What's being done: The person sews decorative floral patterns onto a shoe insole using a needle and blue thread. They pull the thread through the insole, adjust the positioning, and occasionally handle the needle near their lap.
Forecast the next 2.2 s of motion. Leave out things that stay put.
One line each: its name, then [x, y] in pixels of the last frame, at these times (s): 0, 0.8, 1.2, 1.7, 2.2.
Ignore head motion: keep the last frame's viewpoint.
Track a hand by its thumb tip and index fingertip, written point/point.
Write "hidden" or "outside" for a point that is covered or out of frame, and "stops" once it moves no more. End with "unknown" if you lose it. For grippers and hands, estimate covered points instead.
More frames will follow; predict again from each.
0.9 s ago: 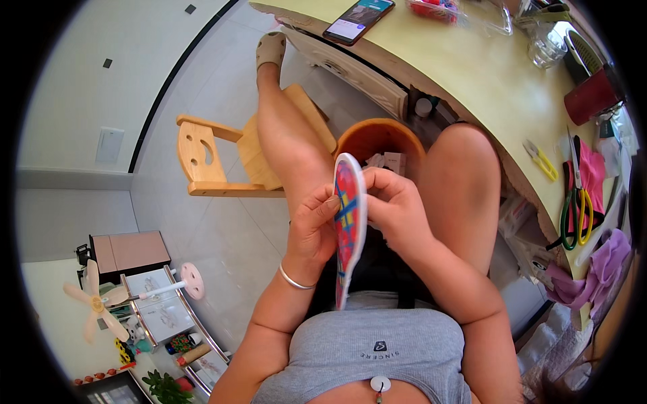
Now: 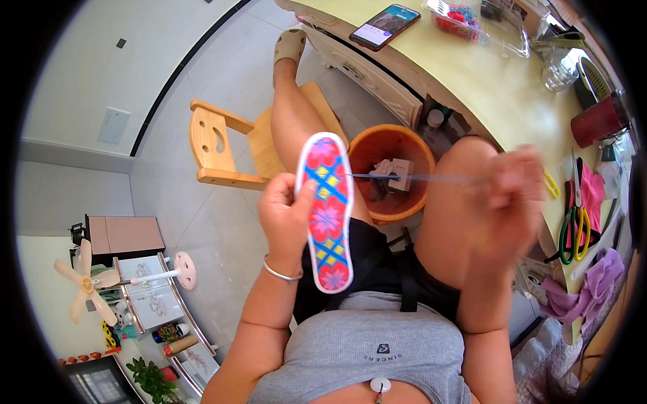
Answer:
floral embroidered shoe insole: [327, 212] [357, 224] stops
sewing needle with blue thread: [475, 181] [368, 192] [368, 194] [368, 195] [363, 196]
left hand: [310, 181]/[307, 186] [344, 195]/[340, 200] [345, 197]/[341, 201] [348, 198]/[342, 203] [352, 203]/[345, 209]
right hand: [532, 172]/[520, 153] [376, 203]/[377, 195] [377, 204]/[379, 195] [378, 208]/[379, 197] [371, 207]/[378, 202]

